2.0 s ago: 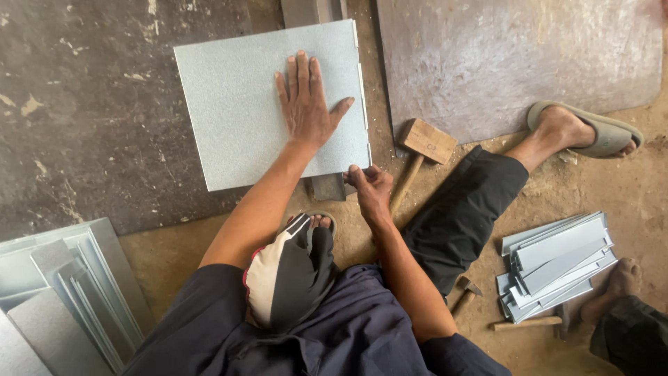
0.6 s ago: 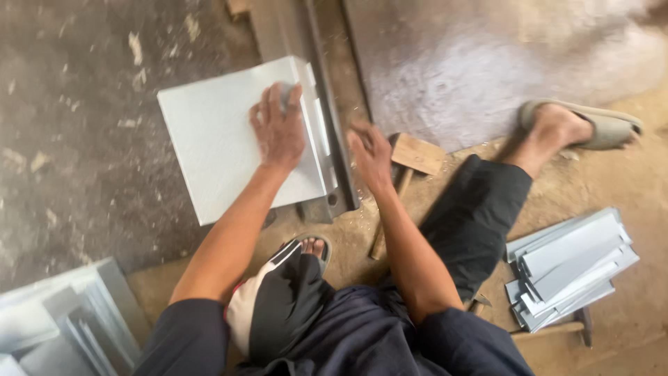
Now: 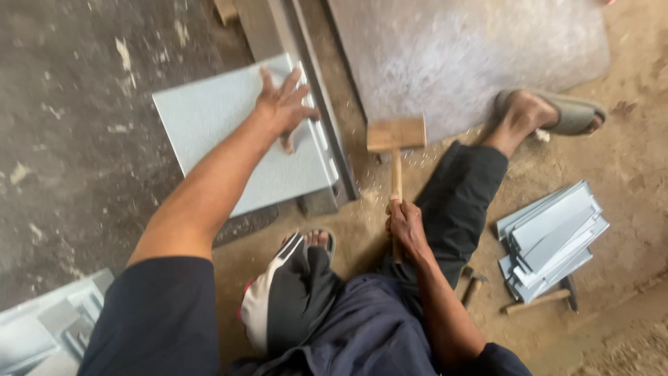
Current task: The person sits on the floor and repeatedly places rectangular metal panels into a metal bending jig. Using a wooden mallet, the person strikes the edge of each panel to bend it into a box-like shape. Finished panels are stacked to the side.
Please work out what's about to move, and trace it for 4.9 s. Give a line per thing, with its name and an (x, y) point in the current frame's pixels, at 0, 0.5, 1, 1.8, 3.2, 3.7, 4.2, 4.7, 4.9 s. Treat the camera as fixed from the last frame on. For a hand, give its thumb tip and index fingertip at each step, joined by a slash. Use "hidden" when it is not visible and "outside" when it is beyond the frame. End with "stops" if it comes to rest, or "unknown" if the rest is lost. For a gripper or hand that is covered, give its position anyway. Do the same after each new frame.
square galvanized metal panel: (245, 136) (257, 149) (264, 156) (246, 140) stops
wooden mallet: (397, 148) (340, 173) (355, 185) (350, 172) (348, 118) (359, 110) (351, 76) (306, 48) (309, 58)
left hand: (284, 156)/(318, 115) (292, 157)/(316, 124) (288, 154)/(314, 122) (286, 155)/(315, 119) (337, 180)/(325, 170) (335, 163)/(326, 142) (332, 161)/(321, 142) stops
right hand: (391, 193)/(389, 209) (363, 231)/(363, 244) (373, 242)/(373, 248) (364, 232)/(367, 245) (361, 196)/(363, 205) (356, 189)/(360, 199) (349, 162)/(351, 171) (337, 141)/(342, 153) (334, 132)/(341, 149)

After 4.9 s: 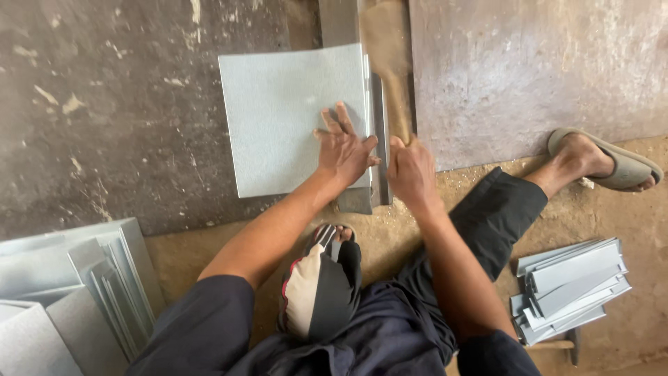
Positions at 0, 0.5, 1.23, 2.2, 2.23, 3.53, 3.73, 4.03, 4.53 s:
wooden mallet: (390, 57) (450, 78) (436, 95) (502, 56) (521, 59) (492, 104) (448, 117) (422, 133) (424, 158)
left hand: (379, 162)/(372, 139) (379, 158)/(375, 125) (367, 136)/(335, 89) (361, 136)/(334, 91) (361, 135)/(334, 90) (368, 131)/(337, 88) (371, 134)/(336, 87) (352, 158)/(348, 93) (353, 161)/(351, 96)
right hand: (397, 139)/(397, 156) (420, 154)/(406, 179) (402, 162)/(397, 182) (410, 136)/(398, 151) (415, 135)/(402, 147) (413, 167)/(401, 179) (407, 166)/(400, 185) (404, 175)/(397, 190) (407, 202)/(398, 216)

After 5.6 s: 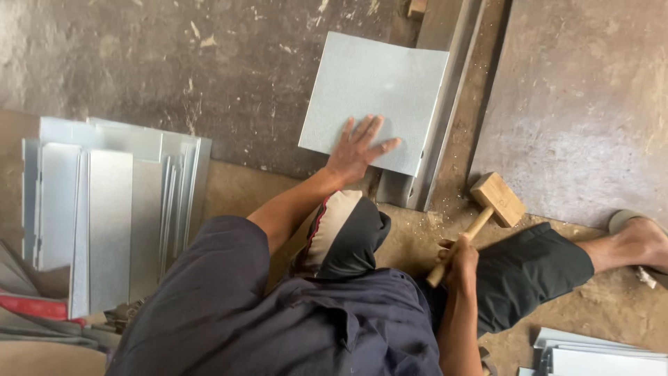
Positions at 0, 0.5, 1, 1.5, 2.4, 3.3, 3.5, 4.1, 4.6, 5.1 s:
square galvanized metal panel: (376, 102) (410, 53) (473, 177) (469, 177) (278, 66) (229, 65) (237, 67) (257, 48) stops
wooden mallet: (491, 209) (467, 259) (467, 259) (467, 259) (467, 259) (477, 213) (460, 224) (541, 235) outside outside
left hand: (366, 150)/(401, 138) (355, 81)/(352, 62) (412, 85)/(424, 85) (438, 75)/(450, 94) outside (285, 118)/(273, 88) (281, 115)/(275, 106) (377, 130)/(381, 109) (399, 184)/(405, 173) (372, 173)/(371, 162)
right hand: (463, 234)/(447, 240) (478, 182)/(466, 163) (526, 228)/(514, 211) (520, 230)/(504, 222) (328, 151)/(337, 143) (457, 217)/(462, 230) (458, 209)/(460, 216) (535, 244)/(524, 241) outside outside

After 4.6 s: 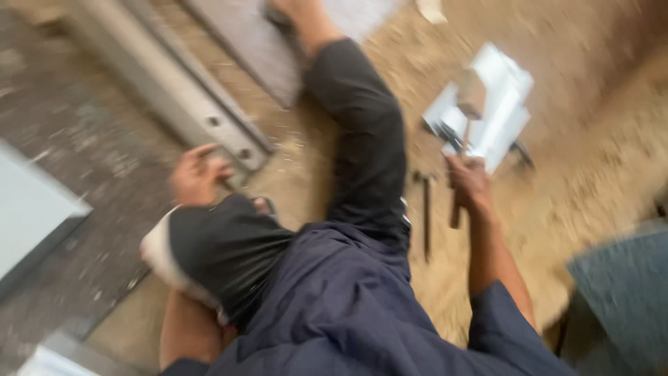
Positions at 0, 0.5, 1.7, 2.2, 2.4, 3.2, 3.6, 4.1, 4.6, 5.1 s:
wooden mallet: (469, 110) (475, 218) (372, 180) stops
long steel rail: (167, 84) (167, 84) (162, 69) (147, 27) (114, 6) (185, 72) (140, 26) (122, 14) (121, 8) (207, 88)
small wooden block: (38, 2) (38, 2) (38, 2) (38, 2) (38, 2) (38, 2) (38, 2) outside outside outside
left hand: (219, 162)/(213, 149) (200, 177)/(190, 171) (247, 137)/(210, 133) (234, 152)/(228, 145) (141, 194)/(175, 179) outside/(138, 359) (64, 97)/(34, 75) (87, 26)/outside (83, 26)/(27, 5) (220, 151)/(222, 156)
right hand: (451, 156)/(455, 169) (441, 258)/(449, 271) (261, 153)/(261, 133) (265, 137)/(264, 134) (255, 124)/(256, 123) (249, 109)/(273, 102) (251, 101)/(271, 117) (267, 112)/(286, 132) (262, 110)/(274, 127) (275, 86)/(247, 107)

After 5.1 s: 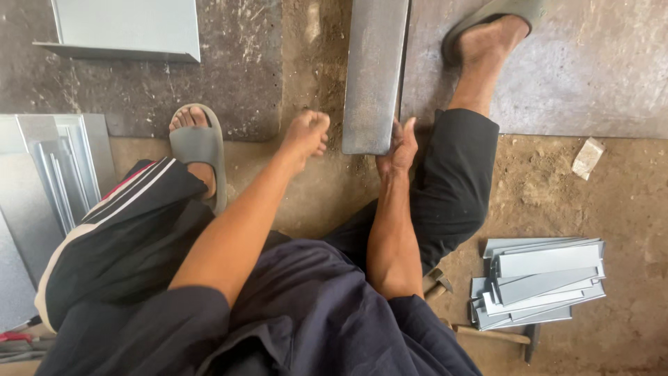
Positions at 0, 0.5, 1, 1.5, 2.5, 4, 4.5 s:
long steel rail: (374, 73) (379, 24) outside (337, 8) (368, 37) (374, 80) (374, 80)
left hand: (329, 118)/(326, 121) (360, 125)/(355, 128) (342, 114)/(326, 111) (318, 98)/(309, 109) (373, 98)/(359, 111) (247, 197)/(234, 186) (279, 155)/(284, 137)
right hand: (419, 114)/(382, 106) (413, 108)/(381, 93) (403, 99)/(371, 82) (335, 105)/(338, 96) (386, 100)/(384, 95) (560, 217)/(551, 214) (418, 276)/(412, 268)

